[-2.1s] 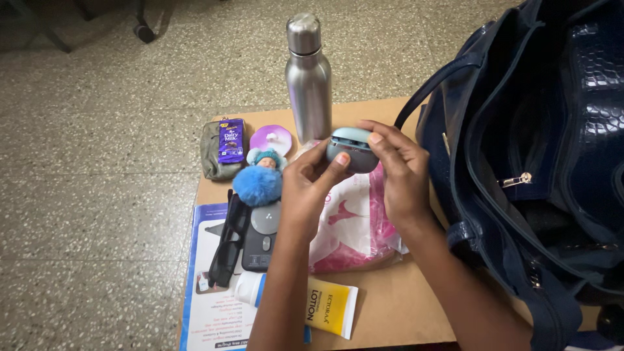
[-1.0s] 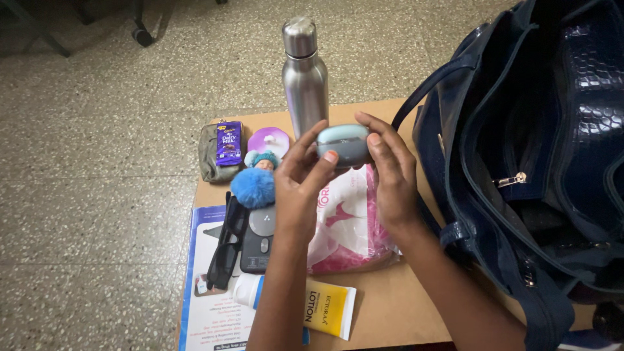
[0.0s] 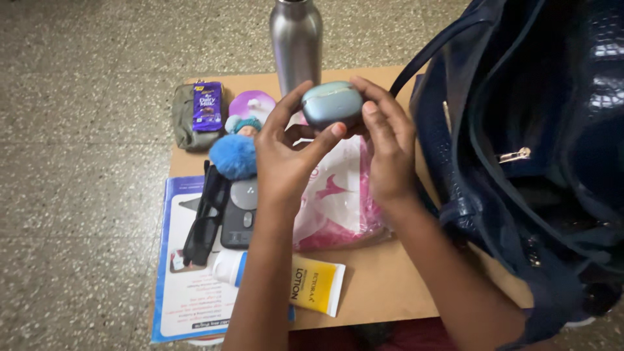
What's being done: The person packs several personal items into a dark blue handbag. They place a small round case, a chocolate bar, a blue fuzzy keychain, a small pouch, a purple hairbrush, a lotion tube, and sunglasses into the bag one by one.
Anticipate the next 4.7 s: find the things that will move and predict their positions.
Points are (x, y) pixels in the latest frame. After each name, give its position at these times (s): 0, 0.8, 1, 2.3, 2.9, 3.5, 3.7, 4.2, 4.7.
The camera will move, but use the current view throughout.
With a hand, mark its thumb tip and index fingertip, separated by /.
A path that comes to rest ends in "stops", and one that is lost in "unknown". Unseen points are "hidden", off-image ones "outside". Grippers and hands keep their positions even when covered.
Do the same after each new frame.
small blue-grey earbud case: (331, 105) (321, 101) (327, 101) (534, 71) (567, 59) (524, 65) hidden hidden hidden
dark blue handbag: (531, 137) (531, 137) (531, 137) (571, 142) (550, 133) (538, 128) (537, 127) (542, 126) (552, 124)
left hand: (344, 131)/(308, 87) (329, 121)/(295, 84) (336, 122)/(303, 83) (533, 107)/(539, 29) (510, 86)/(522, 80) (496, 101)/(493, 102) (497, 95)/(496, 96) (499, 94)/(504, 95) (500, 97)/(514, 95)
right hand: (370, 104)/(353, 83) (359, 253)/(365, 171) (493, 339)/(483, 219) (559, 65)/(523, 53) (561, 72)/(586, 36) (527, 74)/(535, 53) (510, 82)/(519, 66) (507, 100)/(499, 85) (537, 78)/(519, 73)

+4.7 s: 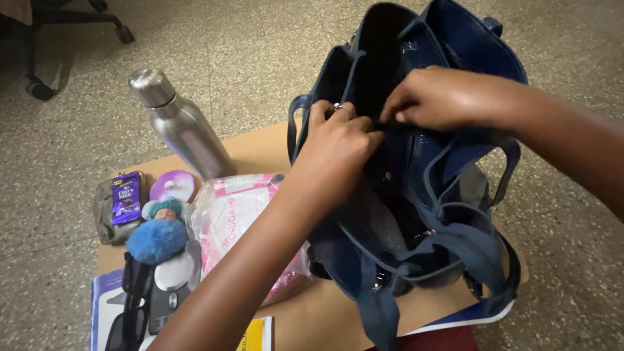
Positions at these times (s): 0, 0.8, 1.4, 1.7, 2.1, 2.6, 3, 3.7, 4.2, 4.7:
left hand: (363, 148)/(374, 143) (168, 195)/(159, 177) (122, 232)/(120, 211) (118, 239)/(114, 216) (124, 236)/(122, 218) (132, 233)/(129, 218) (134, 233)/(132, 218) (136, 232)/(138, 219) (139, 231)/(134, 216) (140, 201)/(102, 193)
right hand: (399, 119)/(387, 116) (313, 317)/(294, 272) (190, 345)/(180, 325) (182, 268)/(165, 256) (204, 249)/(187, 239) (208, 249)/(191, 238) stops

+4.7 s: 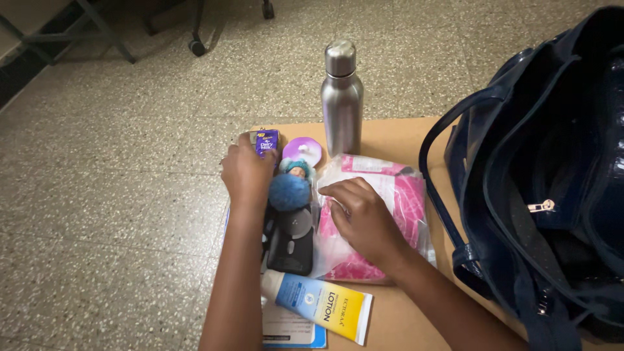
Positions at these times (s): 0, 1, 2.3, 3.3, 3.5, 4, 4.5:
purple Dairy Milk chocolate bar: (266, 144) hidden (552, 114) outside outside outside outside
dark blue handbag: (548, 180) (548, 180) (548, 180) (548, 180) (541, 179) (534, 181) (526, 183)
left hand: (272, 151)/(246, 135) (287, 149)/(296, 145) (525, 154)/(537, 108) (572, 150)/(575, 129) outside outside/(623, 145) (616, 182)/(596, 140)
right hand: (334, 206)/(323, 193) (337, 190)/(329, 179) outside outside outside outside outside

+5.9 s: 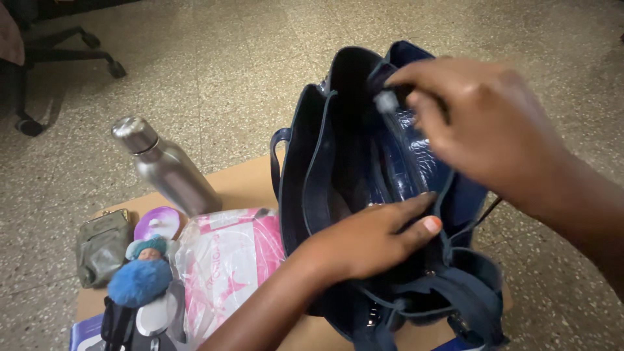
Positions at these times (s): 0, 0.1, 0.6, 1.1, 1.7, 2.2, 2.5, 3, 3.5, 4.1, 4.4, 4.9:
purple Dairy Milk chocolate bar: (392, 95) (371, 138) (361, 138) (366, 142) (338, 152) hidden hidden hidden hidden hidden hidden hidden
left hand: (446, 220)/(438, 190) (411, 221)/(408, 203) (326, 200)/(297, 194) (296, 169)/(276, 188) (302, 173)/(285, 188) (306, 178)/(288, 189) (309, 180)/(291, 190) (282, 177)/(274, 186) (139, 261)/(140, 263) (75, 290)/(81, 286) (137, 270)/(121, 268) (146, 254)/(108, 233)
right hand: (418, 97)/(398, 83) (395, 131)/(377, 121) (371, 130)/(353, 118) (377, 129)/(365, 127) (345, 134)/(339, 124) (334, 133)/(330, 120) (345, 120)/(342, 116) (368, 105)/(349, 92) outside/(223, 296) (186, 305)/(175, 274) (177, 287)/(158, 264) (192, 272)/(174, 250)

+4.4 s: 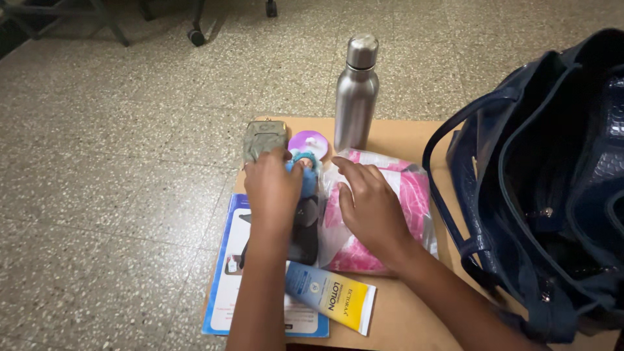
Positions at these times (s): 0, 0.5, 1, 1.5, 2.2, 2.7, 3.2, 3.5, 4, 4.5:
blue fuzzy doll keychain: (303, 175) (308, 162) (370, 156) (382, 143) (580, 123) outside outside (577, 109) (504, 128) (526, 130)
dark blue handbag: (549, 183) (549, 183) (549, 183) (549, 183) (549, 183) (549, 183) (549, 183) (579, 195) (569, 192) (578, 191)
left hand: (299, 164)/(286, 157) (309, 154)/(291, 124) (370, 164)/(363, 131) (369, 152)/(352, 125) (519, 100)/(508, 130) outside/(599, 130) (543, 104)/(524, 95) (532, 141)/(505, 114) (508, 139)/(490, 133) (516, 135)/(497, 127)
right hand: (342, 187)/(336, 160) (356, 180)/(352, 154) (363, 162)/(377, 130) (374, 167)/(390, 133) outside outside/(603, 87) (608, 107)/(621, 69) (555, 113)/(553, 103) (506, 128)/(491, 121) (526, 118)/(520, 106)

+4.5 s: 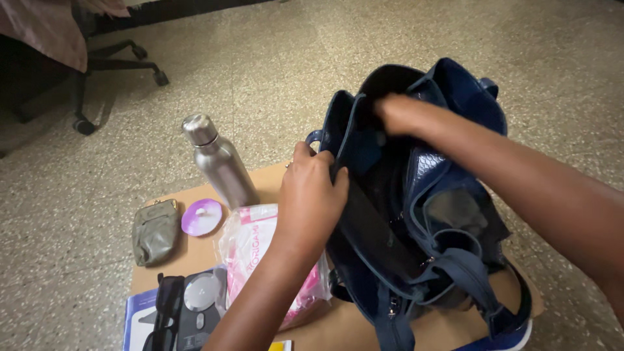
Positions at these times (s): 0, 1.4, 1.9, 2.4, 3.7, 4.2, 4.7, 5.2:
olive green clasp pouch: (156, 232) (156, 232) (156, 232) (156, 232) (114, 221) (206, 260) (225, 251) (281, 186)
left hand: (345, 170)/(330, 166) (193, 238)/(188, 236) (200, 249)/(197, 237) (185, 234)/(171, 228) (122, 229)/(117, 221) (209, 273)/(201, 249) (223, 263)/(219, 245) (271, 206)/(271, 180)
right hand: (387, 128)/(381, 119) (253, 321)/(218, 304) (242, 259)/(219, 252) (245, 253)/(228, 248) (253, 243)/(235, 238) (244, 229)/(238, 220) (250, 332)/(253, 254) (383, 198)/(386, 116)

